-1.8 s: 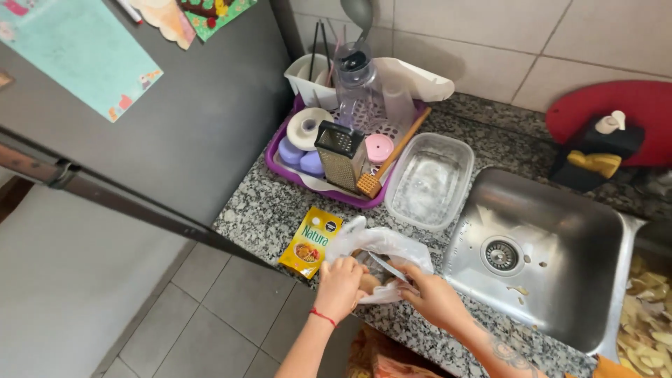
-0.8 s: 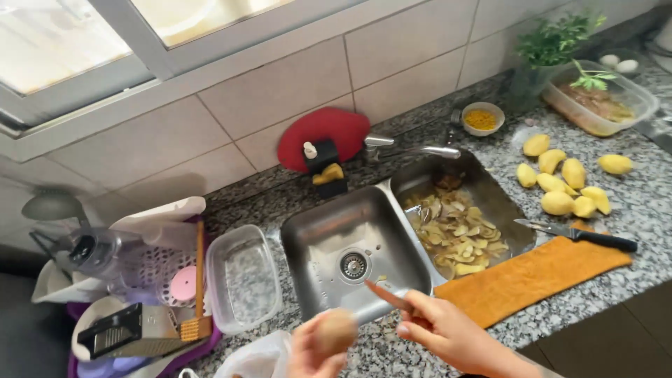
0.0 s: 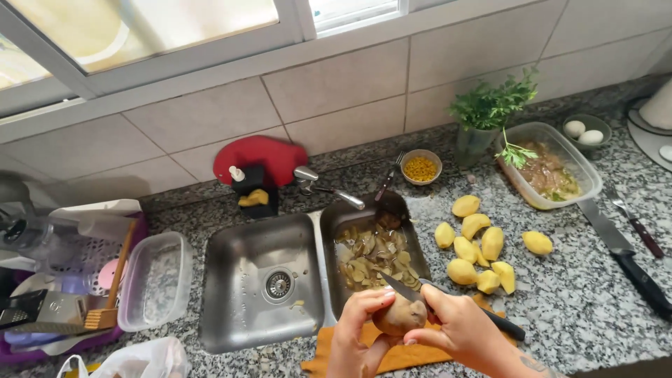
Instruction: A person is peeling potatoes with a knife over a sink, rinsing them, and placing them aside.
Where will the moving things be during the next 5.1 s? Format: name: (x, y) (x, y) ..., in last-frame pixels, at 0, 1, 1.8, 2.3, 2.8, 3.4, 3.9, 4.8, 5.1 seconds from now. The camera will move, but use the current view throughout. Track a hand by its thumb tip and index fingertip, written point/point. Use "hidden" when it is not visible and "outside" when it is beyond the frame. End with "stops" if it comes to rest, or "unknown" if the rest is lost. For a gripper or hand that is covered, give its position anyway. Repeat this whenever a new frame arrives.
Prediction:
small paring knife: (407, 292) (386, 284) (393, 301) (391, 296) (394, 276) (385, 275) (382, 274) (378, 276) (377, 280)
small oval potato: (400, 314) (389, 319) (391, 307) (385, 298) (387, 292) (380, 301) (378, 286) (374, 305) (375, 301)
left hand: (404, 333)/(391, 299) (379, 344)/(378, 286) (398, 340)/(374, 294) (391, 322)/(364, 296) (390, 315)/(371, 282) (366, 320)/(373, 272) (383, 315)/(368, 262) (372, 333)/(368, 279) (374, 326)/(366, 277)
right hand: (404, 337)/(435, 314) (390, 353)/(418, 315) (396, 334)/(419, 321) (405, 308)/(412, 313) (394, 308)/(417, 294) (386, 316)/(404, 295) (381, 312)/(390, 275) (372, 338)/(407, 296) (373, 321)/(405, 297)

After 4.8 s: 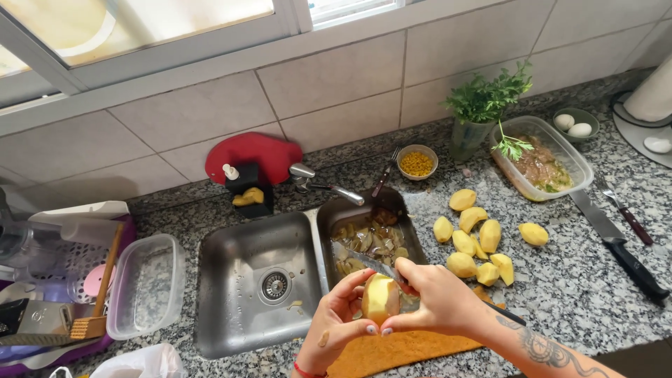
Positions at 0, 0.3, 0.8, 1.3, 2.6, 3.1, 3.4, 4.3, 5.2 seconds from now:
small paring knife: (382, 269) (382, 273) (382, 270) (374, 267) (383, 274) (372, 281) (380, 263) (378, 266) (371, 279)
small oval potato: (380, 298) (381, 294) (373, 279) (379, 296) (375, 288) (375, 280) (377, 282) (379, 289) (377, 280)
left hand: (380, 326)/(373, 272) (381, 320)/(370, 271) (377, 299)/(359, 256) (366, 320)/(371, 271) (369, 309)/(367, 265) (373, 294)/(365, 263) (358, 290)/(362, 279) (362, 287)/(368, 270) (360, 282)/(368, 258)
right hand: (379, 332)/(412, 289) (379, 315)/(410, 289) (384, 292)/(400, 287) (377, 331)/(409, 290) (375, 319)/(405, 289) (385, 297)/(406, 289) (395, 278)/(404, 288) (391, 290)/(407, 285) (381, 311)/(398, 278)

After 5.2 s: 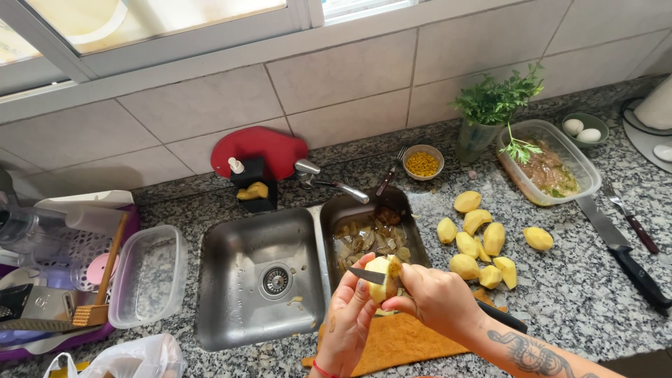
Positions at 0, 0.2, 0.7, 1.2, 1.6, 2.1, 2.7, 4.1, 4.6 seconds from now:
small paring knife: (376, 277) (373, 287) (384, 273) (380, 264) (378, 264) (381, 275) (378, 284) (391, 284) (381, 279)
small oval potato: (382, 278) (381, 276) (381, 282) (382, 285) (382, 293) (387, 301) (382, 293) (393, 315) (383, 292)
left hand: (365, 279)/(373, 256) (367, 280)/(371, 258) (369, 286)/(367, 272) (365, 285)/(372, 272) (368, 292)/(373, 268) (373, 300)/(383, 277) (372, 297)/(372, 270) (384, 341)/(390, 287) (386, 314)/(379, 273)
right hand: (385, 309)/(402, 278) (387, 301)/(412, 291) (385, 308)/(412, 284) (394, 279)/(410, 286) (381, 333)/(410, 283) (383, 339)/(408, 292) (395, 310)/(419, 296) (389, 351)/(421, 309) (391, 314)/(418, 297)

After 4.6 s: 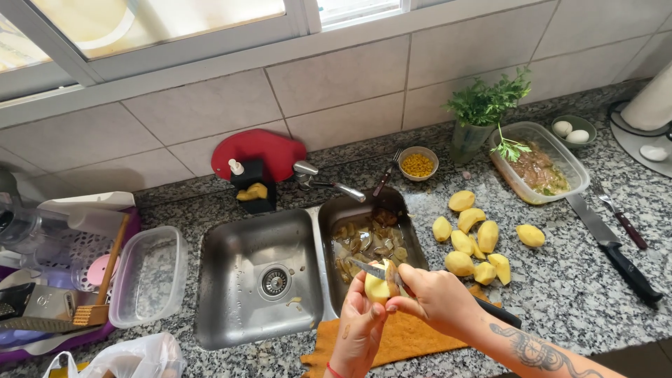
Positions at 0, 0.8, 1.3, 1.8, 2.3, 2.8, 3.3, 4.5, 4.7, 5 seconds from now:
small paring knife: (377, 273) (382, 267) (372, 275) (388, 245) (384, 266) (384, 263) (366, 277) (370, 268) (367, 269) (365, 276)
small oval potato: (379, 283) (370, 277) (371, 276) (368, 273) (373, 279) (374, 277) (368, 270) (371, 281) (368, 277) (368, 276)
left hand: (381, 304)/(375, 267) (372, 295)/(364, 260) (379, 290)/(361, 266) (371, 285)/(357, 263) (373, 294)/(363, 261) (381, 292)/(361, 263) (378, 283)/(354, 260) (374, 294)/(365, 261) (375, 285)/(364, 258) (372, 281)/(361, 257)
right hand: (387, 306)/(413, 290) (377, 306)/(408, 284) (385, 297)/(405, 289) (400, 261)/(402, 286) (380, 303)/(407, 283) (386, 298)/(410, 283) (386, 284)/(398, 296) (376, 310)/(402, 283) (378, 302)/(400, 284) (382, 287)/(395, 293)

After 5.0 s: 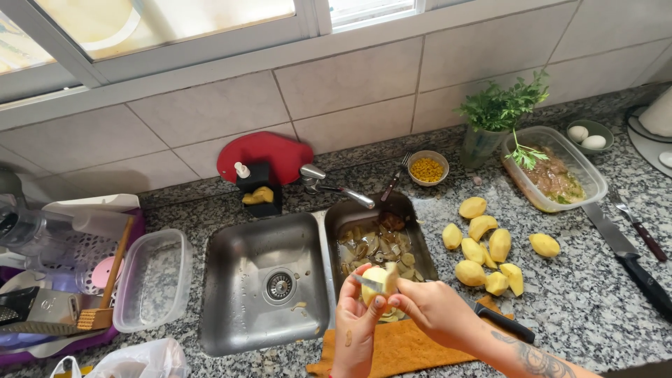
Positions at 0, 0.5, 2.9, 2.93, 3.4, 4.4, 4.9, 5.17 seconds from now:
small paring knife: (375, 286) (381, 264) hidden hidden outside (141, 371) (211, 344) (223, 330)
oblong brown potato: hidden hidden hidden hidden hidden outside (132, 369) outside
white plastic bag of potatoes: (136, 361) (136, 361) outside outside outside outside outside outside
left hand: (383, 293)/(371, 266) (378, 303)/(379, 269) outside outside outside outside/(100, 364) outside/(124, 367) outside/(111, 370)
right hand: (392, 298)/(405, 304) (380, 322)/(412, 293) unknown

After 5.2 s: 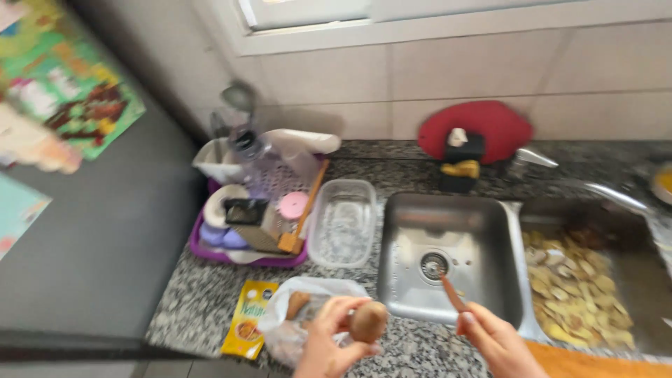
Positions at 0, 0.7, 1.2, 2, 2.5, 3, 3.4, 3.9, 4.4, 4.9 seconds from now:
small paring knife: (454, 297) outside outside outside outside outside outside outside outside outside
oblong brown potato: (369, 321) outside outside outside outside outside outside outside outside outside
left hand: (380, 350)/(371, 303) outside outside outside outside outside outside outside outside outside
right hand: (466, 316)/(462, 334) outside outside outside outside outside outside outside outside outside

